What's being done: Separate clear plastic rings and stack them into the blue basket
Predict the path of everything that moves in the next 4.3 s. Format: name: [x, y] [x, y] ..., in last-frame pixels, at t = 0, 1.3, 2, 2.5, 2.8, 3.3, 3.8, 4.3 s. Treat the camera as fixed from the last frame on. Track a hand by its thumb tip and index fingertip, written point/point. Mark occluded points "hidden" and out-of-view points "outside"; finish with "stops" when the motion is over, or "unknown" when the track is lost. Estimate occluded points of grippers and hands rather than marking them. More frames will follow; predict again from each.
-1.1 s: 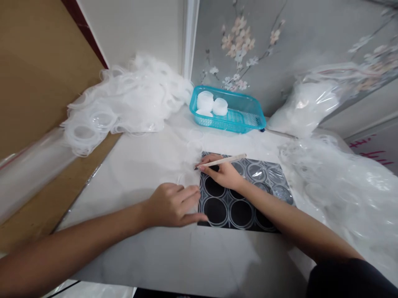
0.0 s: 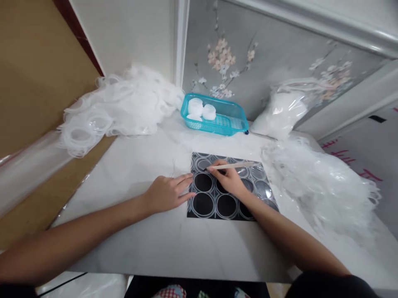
white pen-shaped pick tool: [230, 166] [256, 150] [249, 170] [277, 147] [277, 172] [270, 173] [247, 187] [293, 171]
clear sheet of molded rings: [226, 186] [227, 187] [230, 185] [235, 186] [232, 185] stops
left hand: [194, 195]/[192, 182] [206, 193]/[199, 179] [226, 195]/[220, 178] [229, 200]/[217, 181] [242, 195]/[237, 175] [241, 199]/[234, 179] [244, 206]/[236, 180] [263, 196]/[256, 177]
right hand: [211, 166]/[210, 170] [240, 147]/[236, 149] [230, 171]/[229, 175] [264, 149]/[259, 149] [254, 170]/[253, 176] [250, 170]/[246, 173] [254, 169]/[247, 167] [270, 170]/[265, 174]

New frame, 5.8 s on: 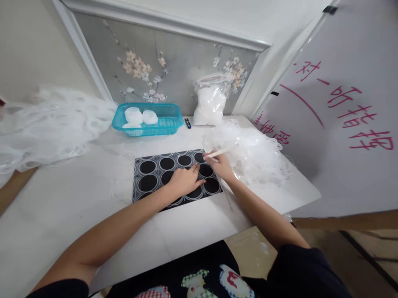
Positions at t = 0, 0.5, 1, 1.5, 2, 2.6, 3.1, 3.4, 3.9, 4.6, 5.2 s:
white pen-shaped pick tool: [216, 153] [215, 157] [220, 140] [202, 158] [200, 160] [215, 134] [184, 164] [182, 170] [188, 143] [185, 152] [181, 156]
left hand: [205, 181]/[200, 166] [204, 182]/[199, 167] [204, 183]/[201, 168] [188, 189]/[182, 171] [188, 189]/[183, 172] [187, 190]/[182, 170] [169, 195]/[166, 178] [168, 196]/[167, 178] [163, 201]/[164, 184] [176, 160]/[174, 160] [164, 154]/[165, 156]
right hand: [209, 154]/[207, 156] [203, 158]/[202, 162] [217, 147]/[211, 144] [186, 162]/[186, 166] [188, 164]/[188, 167] [204, 139]/[201, 140] [168, 168]/[168, 173] [167, 175]/[166, 178] [179, 144]/[177, 147] [177, 152]/[180, 155] [171, 162]/[170, 166]

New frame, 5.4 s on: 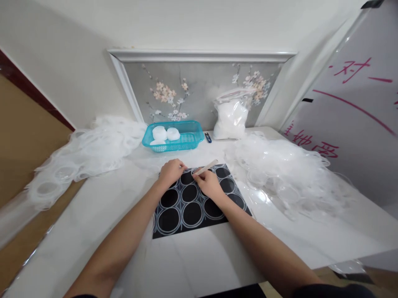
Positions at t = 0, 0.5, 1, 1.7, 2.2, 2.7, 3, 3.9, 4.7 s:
white pen-shaped pick tool: [205, 168] [206, 168] [208, 167] [203, 167] [204, 167] [204, 168] [203, 170] [213, 165] [211, 165]
small bunch of clear plastic rings: hidden hidden hidden hidden hidden [174, 141] [163, 145] [199, 174] [193, 173]
left hand: [185, 167]/[185, 169] [189, 167]/[189, 168] [192, 166]/[191, 153] [189, 169]/[182, 149] [189, 168]/[179, 149] [171, 140]/[171, 128] [157, 152]/[156, 130] [191, 171]/[194, 151] [176, 176]/[180, 169]
right hand: [194, 175]/[193, 179] [194, 174]/[194, 180] [194, 171]/[192, 176] [194, 172]/[197, 181] [194, 172]/[192, 176] [193, 173]/[189, 175] [192, 173]/[189, 175] [206, 160]/[203, 160] [206, 160]/[203, 163]

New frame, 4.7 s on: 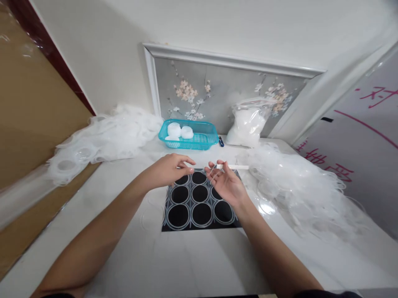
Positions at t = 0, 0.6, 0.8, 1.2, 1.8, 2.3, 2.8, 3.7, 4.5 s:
white pen-shaped pick tool: [230, 167] [214, 177] [219, 176] [194, 169] [198, 172] [195, 184] [223, 148] [183, 175] [204, 166]
small bunch of clear plastic rings: [210, 171] [199, 187] [202, 182] hidden hidden hidden hidden hidden [173, 186]
left hand: [195, 171]/[196, 165] [193, 184]/[192, 194] [195, 195]/[196, 188] [176, 207]/[175, 191] [179, 209]/[177, 193] [179, 209]/[177, 192] [178, 209]/[178, 195] [178, 212]/[172, 194] [171, 197]/[172, 194]
right hand: [226, 161]/[221, 163] [210, 171]/[205, 173] [217, 166]/[214, 167] [176, 176]/[177, 180] [181, 177]/[182, 182] [178, 186]/[178, 187] [202, 146]/[199, 149] [168, 186]/[165, 187] [183, 165]/[180, 170]

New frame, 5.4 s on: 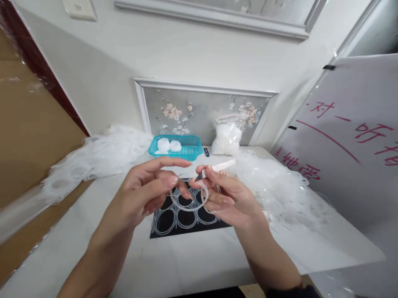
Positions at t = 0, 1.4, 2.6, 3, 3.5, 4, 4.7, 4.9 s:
white pen-shaped pick tool: [216, 168] [216, 165] [238, 156] [231, 156] [200, 179] [201, 168] [223, 192] [220, 194]
small bunch of clear plastic rings: [189, 195] [193, 188] [198, 196] [194, 191] [173, 198] [167, 193] [154, 147] [158, 146]
right hand: [207, 167]/[198, 172] [219, 156]/[193, 163] [245, 145]/[214, 149] [232, 147]/[210, 150] [201, 165]/[183, 175] [203, 159]/[183, 165] [213, 189]/[209, 196] [211, 192]/[207, 198]

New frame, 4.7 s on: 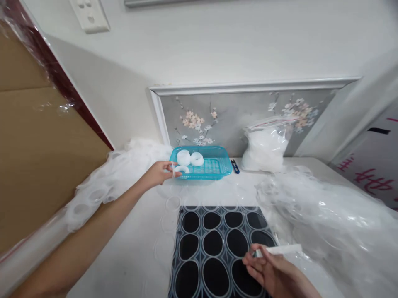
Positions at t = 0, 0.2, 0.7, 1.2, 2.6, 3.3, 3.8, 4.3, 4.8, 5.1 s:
white pen-shaped pick tool: [277, 250] [270, 249] [279, 247] [279, 246] outside outside hidden outside [323, 169] [296, 212]
clear sheet of molded rings: [224, 247] [224, 247] [224, 247] [224, 247] [226, 246] [221, 234] [224, 188] [226, 254] [221, 207] [220, 219]
small bunch of clear plastic rings: [173, 170] [178, 164] [183, 168] stops
left hand: [182, 174]/[178, 172] [183, 168]/[179, 163] [184, 171]/[180, 167] [182, 169]/[179, 168] outside [140, 249]/[129, 256] [121, 166]/[111, 171] [131, 171]/[118, 173] [171, 172]/[166, 172] [172, 218]/[176, 207]
right hand: [259, 243]/[250, 247] [255, 243]/[246, 247] [259, 240]/[250, 244] [261, 239]/[251, 242] outside/[263, 274] outside/[247, 281] outside outside [284, 156]/[277, 152] [265, 201]/[259, 199]

